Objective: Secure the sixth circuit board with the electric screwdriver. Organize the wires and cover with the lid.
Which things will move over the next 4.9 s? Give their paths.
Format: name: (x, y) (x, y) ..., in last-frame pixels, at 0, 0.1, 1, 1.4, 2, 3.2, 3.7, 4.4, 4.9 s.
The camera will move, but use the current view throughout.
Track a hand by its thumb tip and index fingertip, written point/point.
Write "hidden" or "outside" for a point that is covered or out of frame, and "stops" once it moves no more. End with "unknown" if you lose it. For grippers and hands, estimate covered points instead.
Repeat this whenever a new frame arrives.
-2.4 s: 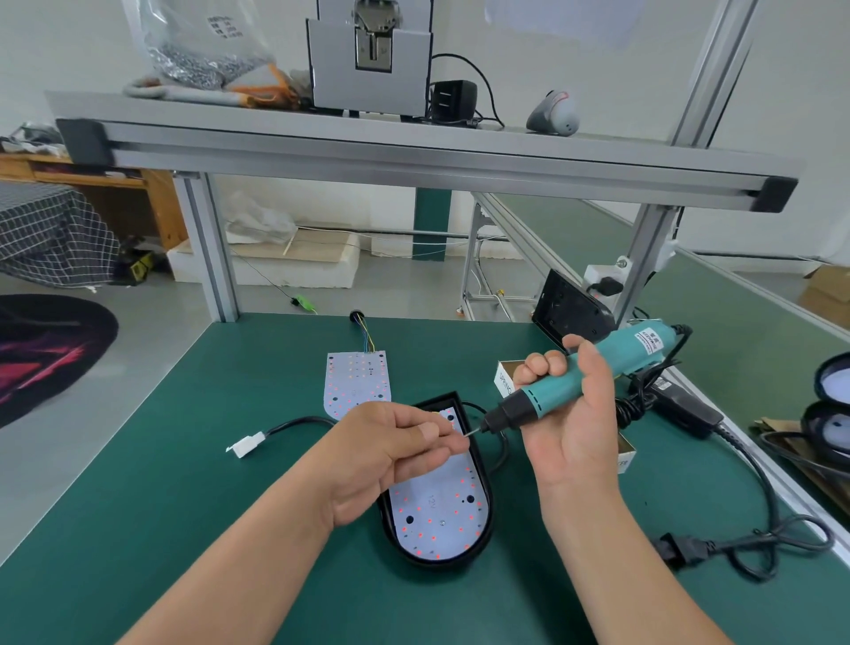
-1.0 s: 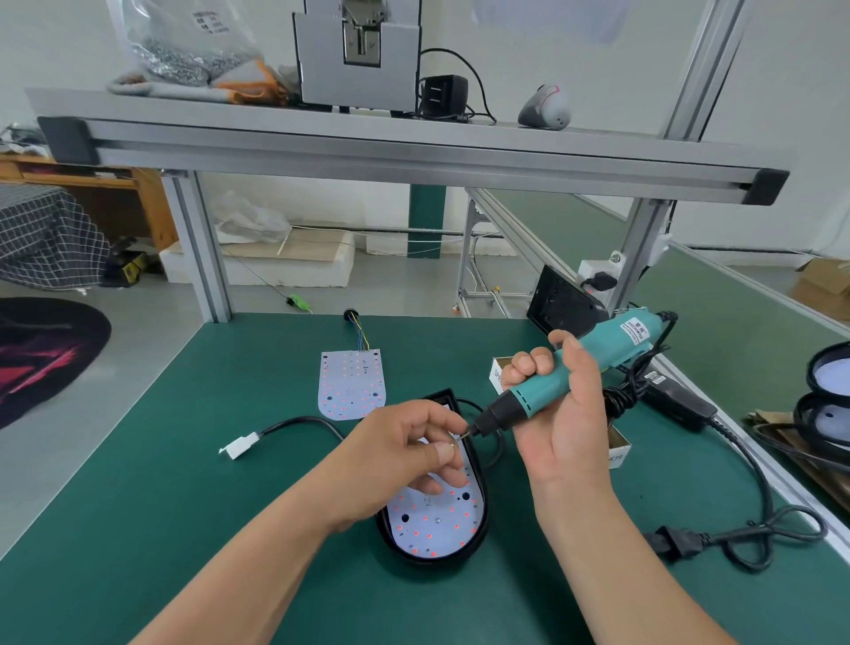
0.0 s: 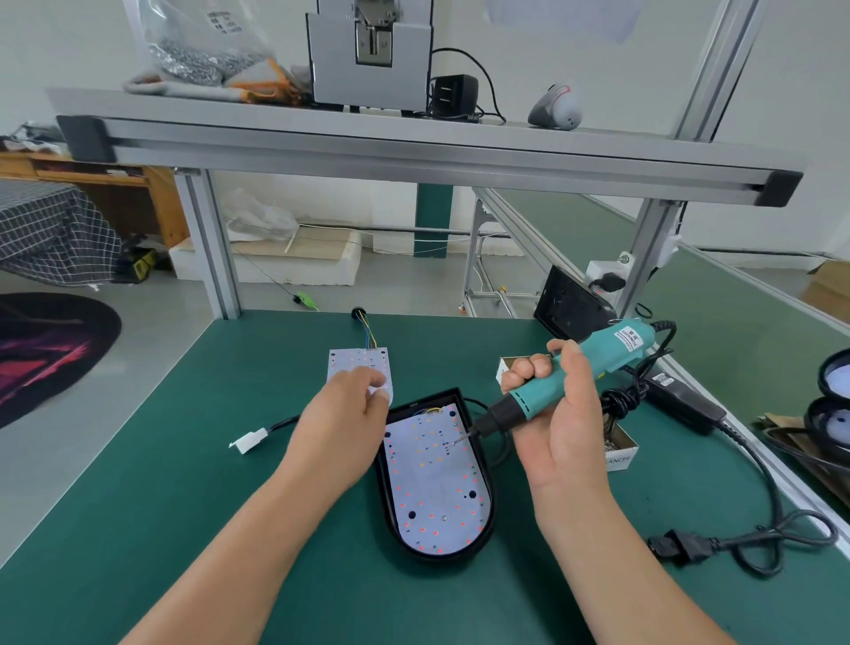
teal electric screwdriver: (568, 376) (569, 376) (551, 357) (541, 352) (514, 348) (585, 384) (663, 411) (643, 405) (664, 435)
black casing with fitted circuit board: (436, 477) (436, 477) (467, 499) (468, 498) (468, 503) (430, 423) (433, 425) (433, 422) (431, 445)
left hand: (374, 385)/(383, 377) (370, 401)/(375, 394) (433, 468)/(438, 415) (435, 467)/(444, 416) (437, 469)/(443, 420) (384, 419)/(378, 391) (387, 418)/(392, 392) (387, 435)/(393, 404) (401, 442)/(396, 425)
right hand: (554, 342)/(548, 347) (555, 342)/(549, 348) (524, 333)/(530, 338) (512, 334)/(522, 330) (469, 344)/(478, 348) (559, 365)/(560, 365) (643, 414)/(654, 413) (647, 421)/(643, 401) (471, 477)/(457, 417)

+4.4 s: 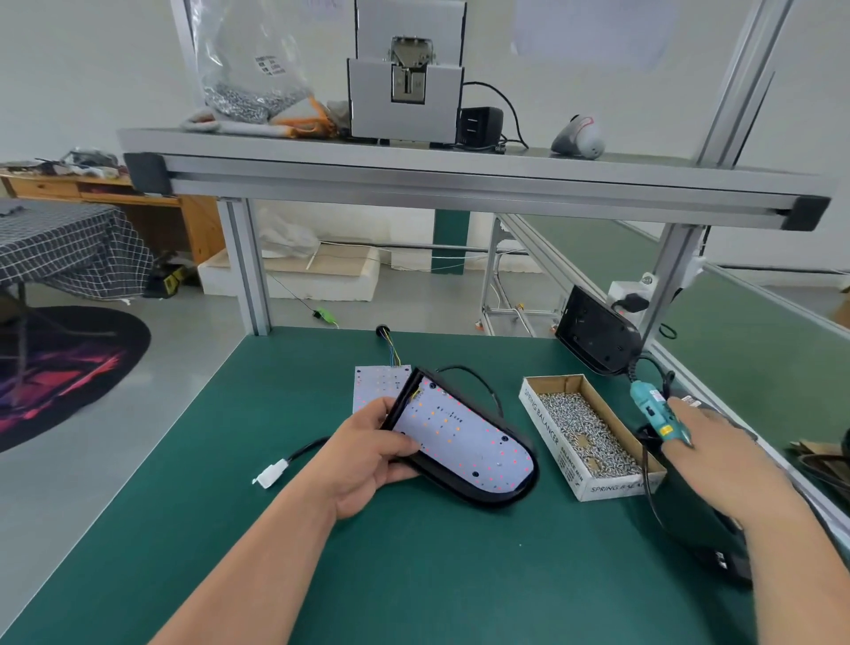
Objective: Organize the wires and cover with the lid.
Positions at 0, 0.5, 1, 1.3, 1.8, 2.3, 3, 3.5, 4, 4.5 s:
teal electric screwdriver: (671, 428) (693, 459) stops
black casing with fitted circuit board: (460, 440) (460, 464) (480, 486) (475, 504) (486, 511) stops
left hand: (413, 452)/(419, 422) (427, 459)/(423, 442) (401, 460)/(448, 419) (446, 469)/(459, 442) (465, 470)/(480, 429) (461, 426)/(480, 427) (464, 470)/(484, 461) (459, 468)/(482, 463) (461, 464)/(476, 456) (455, 467)/(465, 469)
right hand: (675, 444)/(670, 424) (500, 496)/(484, 436) (519, 531)/(476, 459) (490, 520)/(469, 450) (483, 427)/(474, 416) (471, 425)/(472, 407) (491, 423)/(484, 425) (495, 413)/(487, 419) stops

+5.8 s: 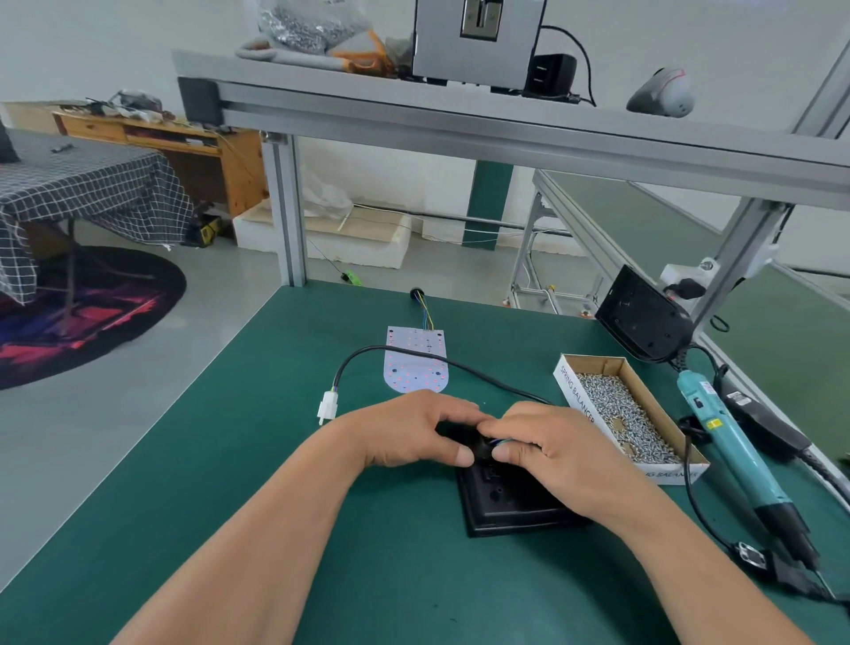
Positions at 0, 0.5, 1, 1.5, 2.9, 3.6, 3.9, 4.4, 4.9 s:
black casing with fitted circuit board: (511, 488) (506, 488) (509, 489) (507, 487) (509, 488) (518, 457) (540, 419) (544, 418) (547, 430)
left hand: (463, 453)/(493, 429) (459, 446)/(493, 431) (460, 447)/(493, 425) (476, 430)/(493, 432) (478, 425)/(494, 419) (352, 357)/(354, 335) (396, 364)/(409, 349) (464, 377)/(483, 342) (494, 367)/(510, 372)
right hand: (497, 450)/(482, 442) (479, 449)/(479, 455) (495, 453)/(475, 438) (498, 452)/(482, 438) (520, 468)/(483, 440) (513, 520)/(512, 398) (534, 455)/(542, 374) (601, 378)/(570, 361) (588, 377)/(583, 410)

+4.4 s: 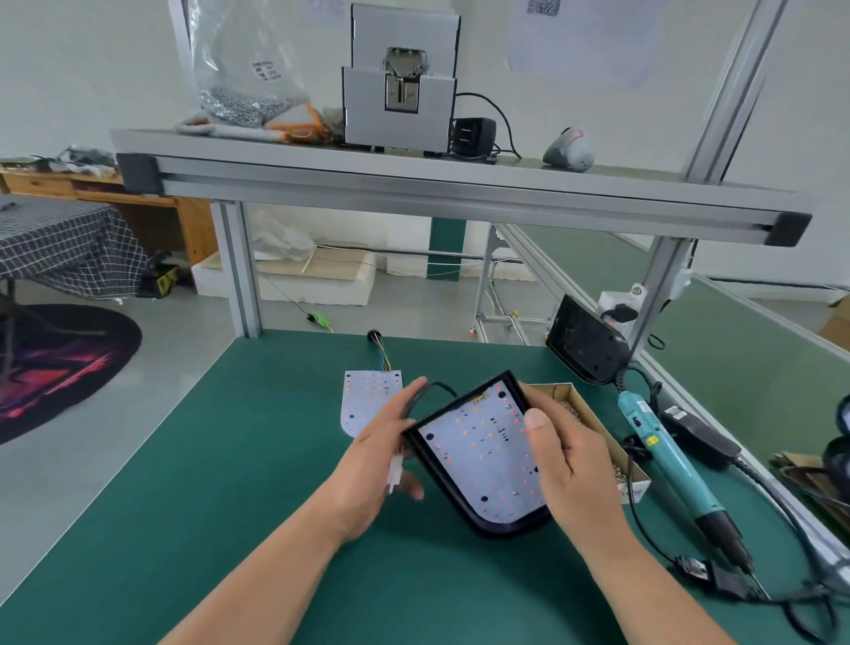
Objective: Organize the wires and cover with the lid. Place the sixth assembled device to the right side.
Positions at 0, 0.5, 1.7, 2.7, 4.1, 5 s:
black casing with fitted circuit board: (487, 455) (489, 467) (491, 456) (751, 365) outside (808, 399)
left hand: (413, 420)/(430, 383) (433, 410)/(457, 411) (436, 490)/(438, 494) (467, 488)/(473, 465) (463, 486)/(465, 482) (465, 481)/(474, 472)
right hand: (536, 411)/(510, 396) (527, 409)/(526, 443) (510, 414)/(490, 410) (765, 362)/(765, 355) outside (782, 381)/(788, 398)

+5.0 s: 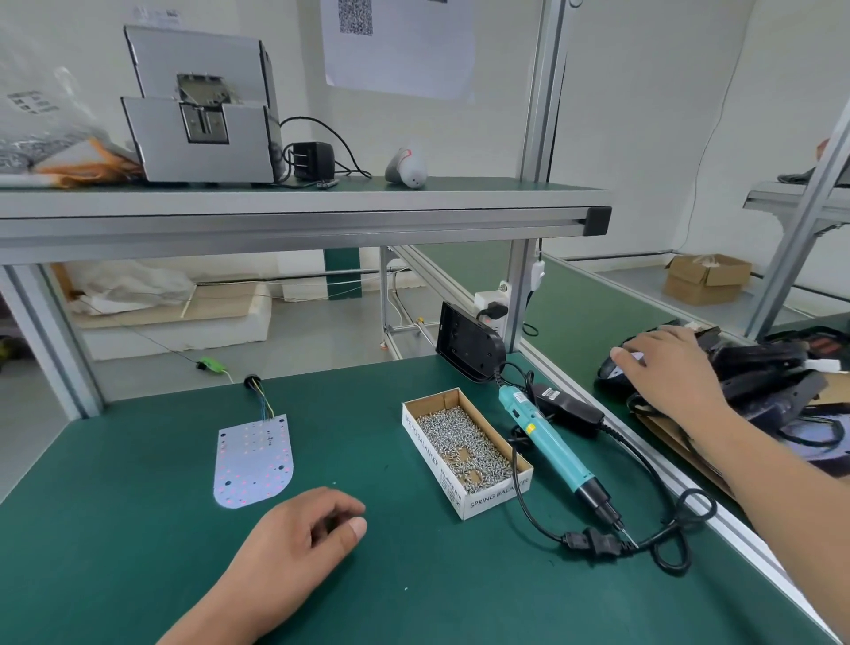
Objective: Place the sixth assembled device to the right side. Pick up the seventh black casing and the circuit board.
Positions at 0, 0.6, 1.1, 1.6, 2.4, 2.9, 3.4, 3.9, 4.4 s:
empty black casing: (471, 343) (464, 343) (451, 344) (380, 388) (328, 553) (317, 569) stops
white LED circuit board with cable: (254, 460) (254, 460) (254, 460) (254, 460) (254, 460) (255, 462) (273, 474) (253, 476) (223, 460)
left hand: (357, 525)/(364, 512) (355, 518)/(360, 516) (346, 504)/(351, 512) (279, 472)/(291, 478) (256, 479)/(214, 488) (254, 489)/(224, 487) (258, 507)/(236, 484) (230, 459)/(233, 448) (206, 448)/(237, 436)
right hand: (620, 349)/(628, 362) (472, 337)/(476, 349) (481, 331)/(491, 352) (435, 409)/(412, 381) (362, 606)/(363, 526) (304, 427)/(310, 413) (294, 452)/(309, 429) (291, 385)/(289, 397) (275, 439)/(292, 454)

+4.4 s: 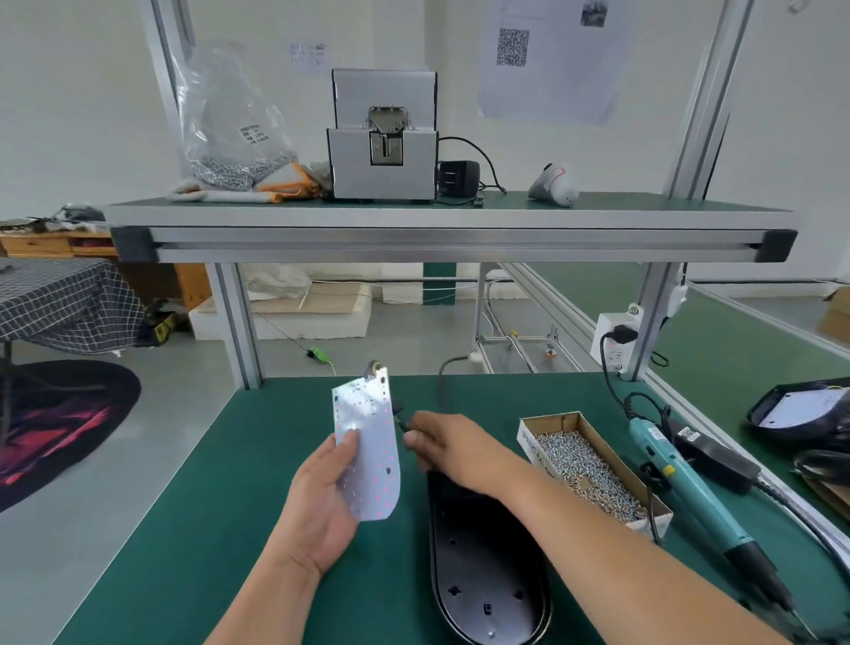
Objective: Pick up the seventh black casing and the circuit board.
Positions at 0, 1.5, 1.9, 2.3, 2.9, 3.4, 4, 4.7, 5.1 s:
empty black casing: (487, 559) (487, 559) (487, 559) (487, 559) (487, 559) (538, 591) (547, 569) (543, 605) (531, 591)
white LED circuit board with cable: (367, 446) (357, 451) (397, 466) (421, 480) (430, 482) (430, 479) (438, 483) (477, 496) (460, 494)
left hand: (356, 432)/(378, 426) (348, 442)/(342, 458) (378, 449)/(388, 461) (398, 458)/(415, 463) (407, 455)/(426, 456) (410, 454)/(426, 452) (410, 455)/(429, 455) (448, 466)/(462, 469) (431, 464)/(443, 468)
right hand: (407, 434)/(421, 450) (522, 361)/(510, 368) (523, 423)/(514, 438) (508, 448)/(504, 468) (507, 454)/(508, 466) (502, 480)/(494, 465) (489, 491)/(486, 489) (466, 474)/(455, 454) (515, 491)/(486, 478)

